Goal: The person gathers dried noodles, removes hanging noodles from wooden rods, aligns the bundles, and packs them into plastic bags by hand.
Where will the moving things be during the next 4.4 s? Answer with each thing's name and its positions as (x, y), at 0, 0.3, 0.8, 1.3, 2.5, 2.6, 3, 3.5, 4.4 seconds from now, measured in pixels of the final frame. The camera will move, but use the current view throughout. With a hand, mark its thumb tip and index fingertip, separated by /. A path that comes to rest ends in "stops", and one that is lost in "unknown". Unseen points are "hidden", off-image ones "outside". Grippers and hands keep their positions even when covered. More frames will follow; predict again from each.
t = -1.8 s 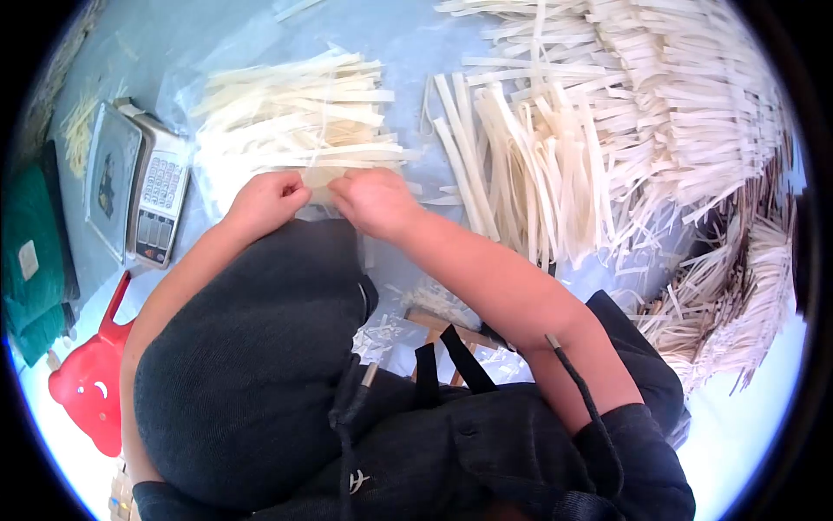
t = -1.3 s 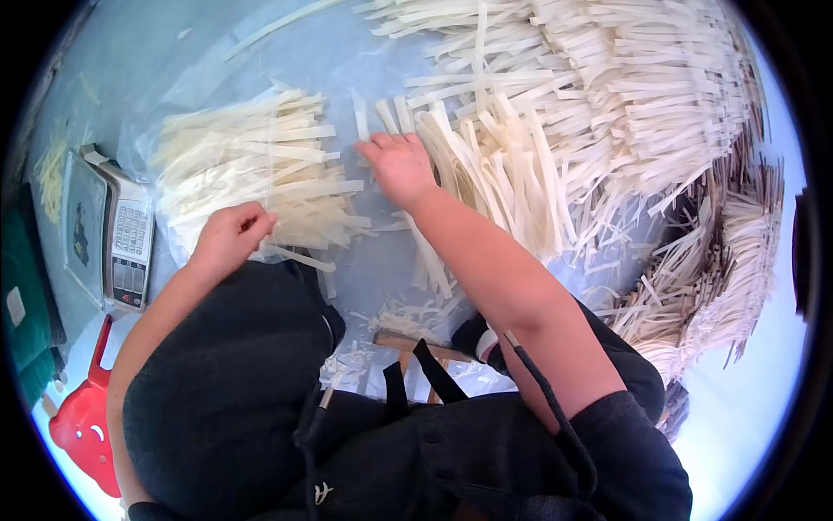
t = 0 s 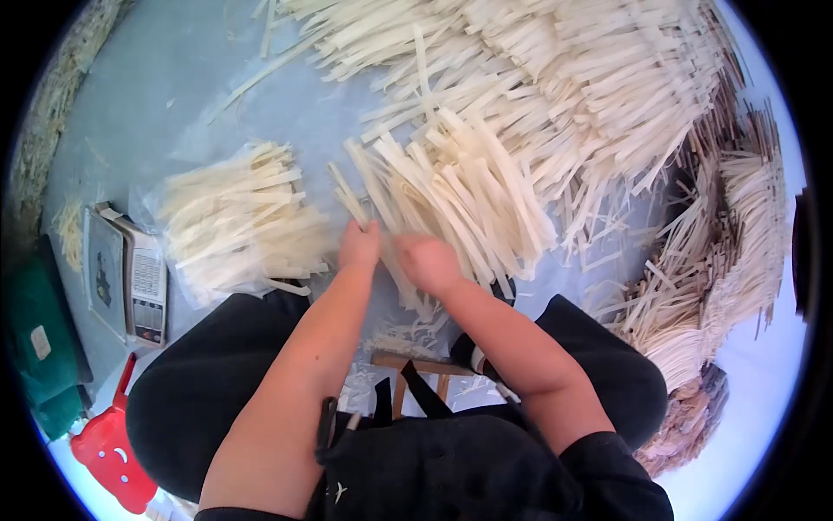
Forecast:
bundle of dried flat noodles: (397, 215) (415, 223) (416, 229) (403, 242) (380, 248) (383, 253) (387, 252) (397, 271) (405, 267)
left hand: (375, 224)/(362, 228) (386, 222)/(374, 221) (400, 214)/(392, 218) (397, 217)/(368, 219) (390, 222)/(347, 236) (389, 236)/(348, 245) (402, 241)/(366, 248) (413, 246)/(376, 245) (418, 247)/(371, 239)
right hand: (407, 254)/(402, 245) (461, 217)/(472, 201) (441, 220)/(451, 202) (442, 220)/(452, 211) (398, 241)/(385, 225) (408, 242)/(391, 228) (358, 170)/(364, 169) (317, 175)/(322, 169) (361, 207)/(366, 203)

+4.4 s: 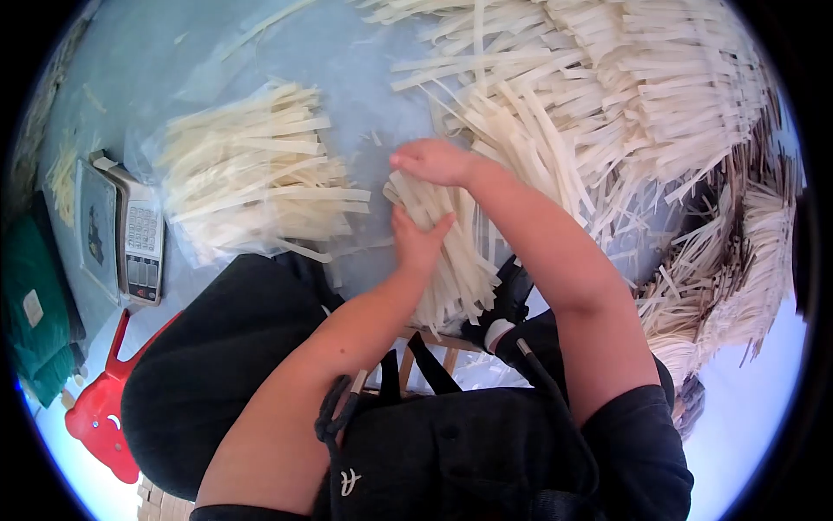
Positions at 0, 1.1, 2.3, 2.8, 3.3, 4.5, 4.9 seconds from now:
bundle of dried flat noodles: (440, 241) (420, 245) (426, 243) (458, 230) (635, 451) (670, 454) (688, 437)
left hand: (451, 218)/(399, 201) (427, 216)/(379, 210) (431, 214)/(393, 205) (470, 196)/(457, 183) unknown
right hand: (396, 167)/(400, 162) (479, 220)/(483, 216) (449, 218)/(461, 210) (493, 196)/(479, 179) outside/(771, 335) unknown

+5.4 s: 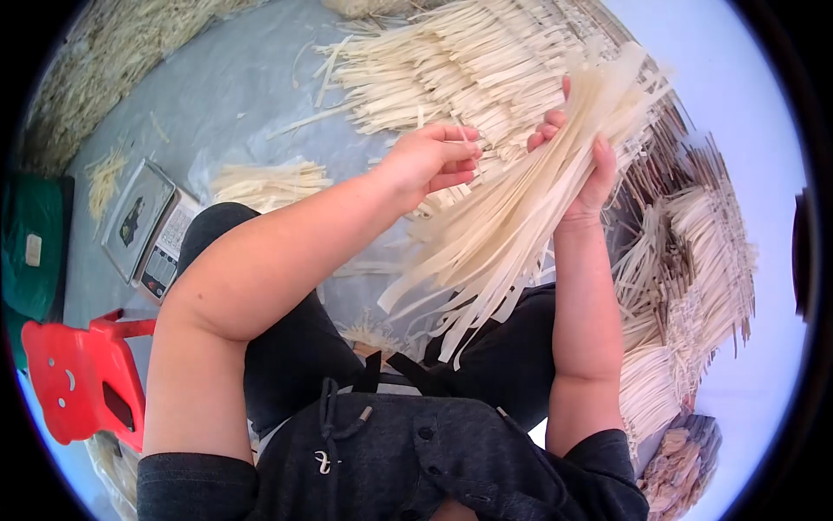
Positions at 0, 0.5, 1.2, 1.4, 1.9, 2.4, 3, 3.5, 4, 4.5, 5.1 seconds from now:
clear plastic bag of dried noodles: (267, 184) (267, 184) (267, 184) (267, 184) (268, 192) (250, 169) (269, 179) (279, 194) (282, 206) (280, 214) (287, 212)
bundle of dried flat noodles: (540, 189) (492, 174) (461, 169) (437, 165) (348, 173) (318, 202) (318, 202) (320, 205) hidden hidden hidden
left hand: (473, 143)/(475, 138) (488, 133)/(491, 155) (419, 161)/(398, 149) (315, 131)/(300, 147) (282, 210)/(285, 200) (266, 191)/(268, 168) (286, 201)/(287, 180) (289, 205)/(292, 190) (217, 186)/(215, 182) (209, 200)/(207, 211) (236, 190)/(233, 196)
right hand: (605, 141)/(565, 84) (507, 140)/(500, 126) (460, 131)/(457, 118) (428, 131)/(426, 122) (331, 161)/(340, 145) (319, 207)/(321, 179) (275, 212)/(280, 213) (370, 177)/(378, 178) (386, 201)/(391, 208) (377, 182)/(379, 190) (334, 168)/(339, 175)

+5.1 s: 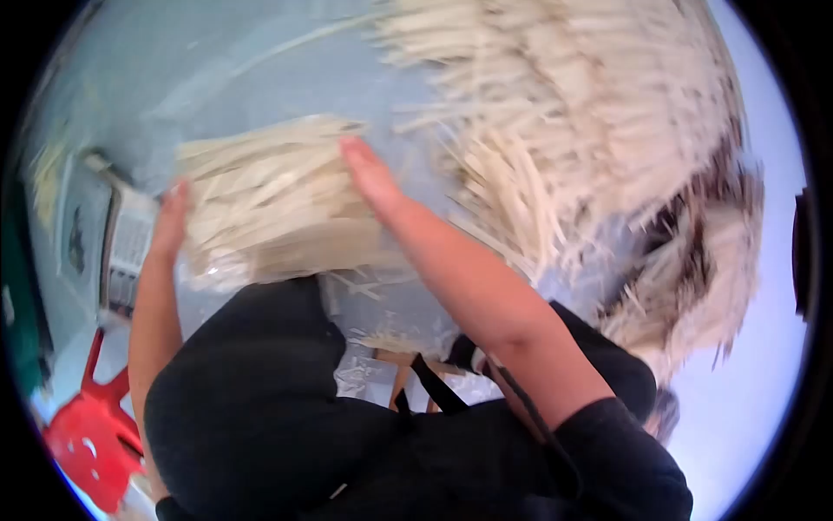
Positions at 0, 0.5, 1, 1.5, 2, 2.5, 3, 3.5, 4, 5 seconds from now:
bundle of dried flat noodles: (505, 193) (505, 193) (507, 198) (510, 197) (504, 205) (496, 225) (486, 238) (520, 283) (518, 386) (571, 407)
left hand: (189, 182)/(190, 179) (200, 168)/(205, 145) (443, 278)/(443, 265) (461, 249)/(468, 242) (469, 249)/(450, 238) (490, 269)/(470, 239) (519, 253)/(504, 246) (569, 290)/(560, 274) (598, 423)/(593, 385) (624, 455)/(628, 376)
right hand: (349, 141)/(352, 140) (537, 217)/(556, 200) (555, 218)/(561, 216) (527, 191)/(549, 166) (521, 208)/(540, 195) (512, 249)/(522, 227) (495, 271)/(509, 244) (552, 336)/(554, 272) (704, 431)/(706, 407) (743, 299)/(734, 253)

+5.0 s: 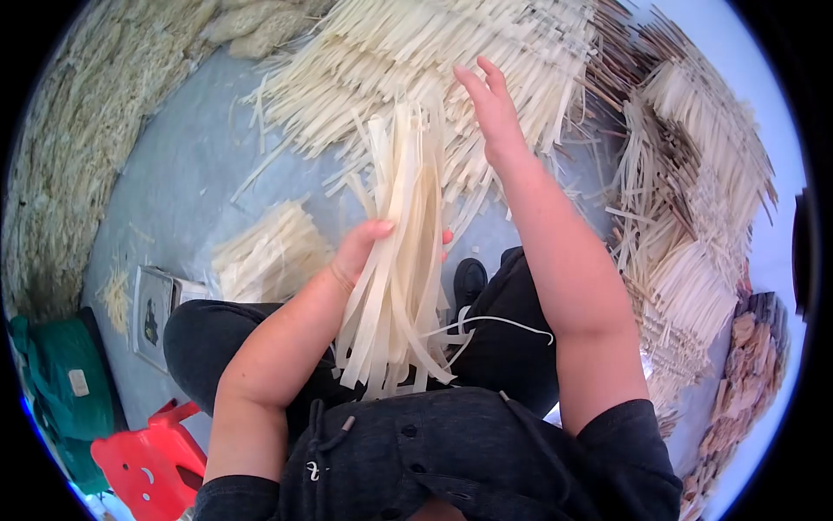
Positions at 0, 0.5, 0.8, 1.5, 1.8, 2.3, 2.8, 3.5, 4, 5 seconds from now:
bundle of dried flat noodles: (401, 247) (404, 248) (403, 258) (403, 256) (395, 261) (394, 261) (403, 274) (372, 233) (353, 190) (308, 180)
left hand: (390, 222)/(439, 201) (391, 223)/(445, 206) (393, 226)/(448, 214) (392, 223)/(442, 205) (375, 216)/(431, 204) (381, 217)/(426, 204) (388, 225)/(427, 229) (362, 186)/(373, 180) (369, 165)/(365, 156) (282, 240)/(270, 243)
right hand: (461, 68)/(476, 63) (431, 70)/(427, 60) (399, 113)/(392, 113) (451, 101)/(448, 111) (438, 126)/(426, 135) (420, 162)/(408, 174) (398, 153)/(387, 158) (346, 247)/(377, 175) (338, 227)/(359, 166) (302, 197)/(302, 160)

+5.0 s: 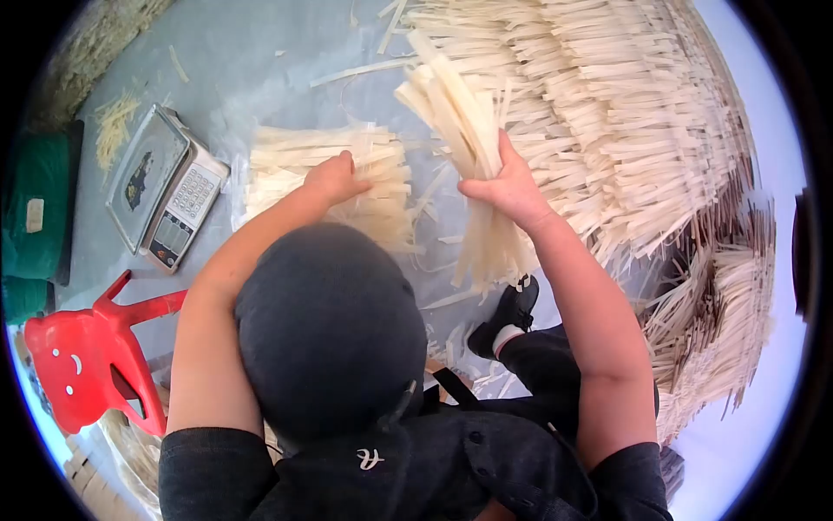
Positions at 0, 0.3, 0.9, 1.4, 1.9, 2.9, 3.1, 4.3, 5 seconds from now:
clear plastic bag of dried noodles: (325, 180) (315, 178) (309, 174) (298, 164) (295, 161) (325, 171) (317, 168) (298, 160) (321, 178)
bundle of dried flat noodles: (479, 163) (405, 155) (388, 181) (374, 174) (367, 169) hidden hidden hidden hidden
left hand: (366, 181)/(347, 173) (330, 161)/(333, 160) (322, 154)/(325, 146) (339, 158)/(345, 145) (347, 166)/(353, 157) (229, 159)/(229, 162) (234, 152)/(249, 158) (311, 173)/(301, 138) (229, 238)/(249, 228)
right hand: (466, 182)/(481, 128) (407, 178)/(406, 128) (415, 206)/(399, 161) (399, 192)/(387, 155) (362, 181)/(355, 143) (416, 112)/(420, 120) (393, 107)/(396, 113) (387, 181)/(385, 147) (647, 342)/(617, 344)

